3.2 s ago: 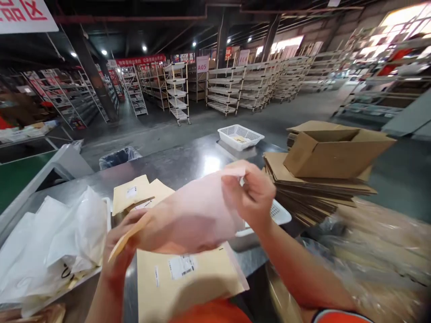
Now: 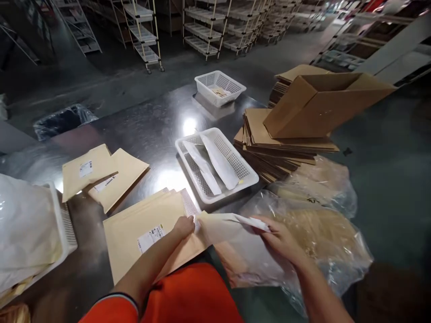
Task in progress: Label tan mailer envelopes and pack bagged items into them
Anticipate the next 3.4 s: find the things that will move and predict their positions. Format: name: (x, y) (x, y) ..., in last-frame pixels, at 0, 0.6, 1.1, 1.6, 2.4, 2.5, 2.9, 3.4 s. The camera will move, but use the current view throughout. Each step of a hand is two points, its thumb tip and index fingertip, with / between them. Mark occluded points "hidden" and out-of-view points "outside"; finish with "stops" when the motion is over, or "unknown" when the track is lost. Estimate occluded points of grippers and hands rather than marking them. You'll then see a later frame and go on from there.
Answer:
frosted plastic bagged item: (246, 249) (184, 238) (179, 220) hidden hidden hidden hidden hidden
labeled tan mailer envelope: (154, 238) (120, 262) (124, 261) (134, 245) (138, 250) stops
white adhesive backing strip: hidden hidden hidden (166, 215) (224, 146) (233, 136) hidden hidden
left hand: (191, 230)/(193, 230) (153, 252)/(160, 249) (156, 249)/(161, 249) (156, 235)/(157, 218) (155, 240)/(153, 225) (156, 240)/(154, 225) unknown
right hand: (250, 226)/(238, 221) (155, 228)/(153, 227) (192, 215)/(193, 207) (167, 224)/(166, 222) unknown

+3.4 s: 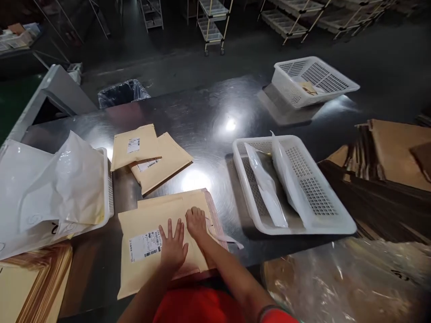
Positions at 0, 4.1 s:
frosted plastic bagged item: (265, 186) (179, 269)
labeled tan mailer envelope: (165, 244) (150, 147)
left hand: (185, 242)/(184, 223) (107, 289)/(119, 219)

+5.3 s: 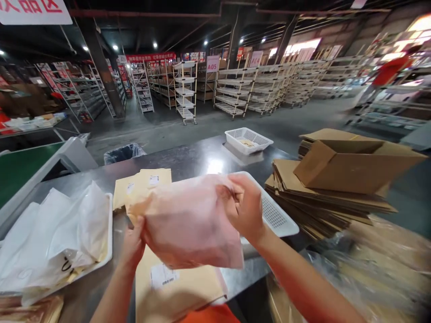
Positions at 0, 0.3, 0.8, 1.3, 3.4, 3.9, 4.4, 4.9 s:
frosted plastic bagged item: (189, 223) (191, 218) (193, 214) (197, 247) (216, 264) hidden hidden hidden
labeled tan mailer envelope: (176, 289) (176, 289) (176, 289) (176, 289) hidden (168, 268) (159, 276) (160, 279)
white adhesive backing strip: hidden hidden hidden hidden hidden hidden (191, 243) (196, 254)
left hand: (144, 215)/(147, 209) (146, 211)/(123, 194) (155, 219)/(155, 205) (154, 204)/(157, 212) unknown
right hand: (222, 189)/(226, 177) (224, 196)/(215, 186) (226, 194)/(218, 180) (209, 200)/(211, 194) (231, 265)/(224, 257) unknown

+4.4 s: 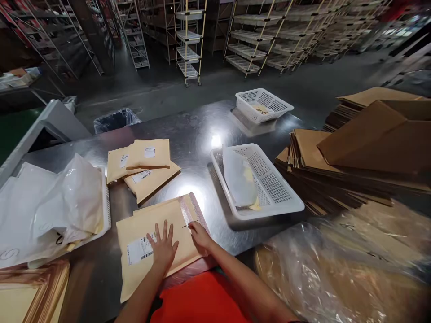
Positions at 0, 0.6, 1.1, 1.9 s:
white adhesive backing strip: (188, 215) (192, 224) hidden hidden
left hand: (174, 239)/(172, 224) (183, 242)/(181, 226) stops
right hand: (192, 230)/(187, 229) (204, 256)/(202, 257) unknown

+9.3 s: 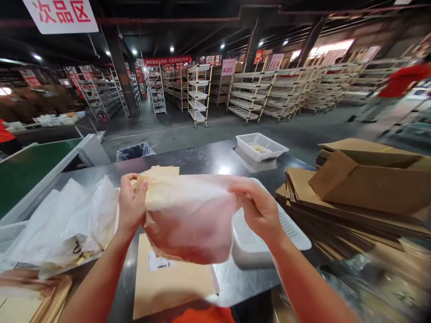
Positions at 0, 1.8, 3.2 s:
frosted plastic bagged item: (189, 217) (213, 233) (221, 228)
left hand: (146, 181)/(141, 179) (180, 200)/(182, 201) (201, 255)/(199, 240)
right hand: (235, 188)/(229, 186) (230, 169)/(234, 183) unknown

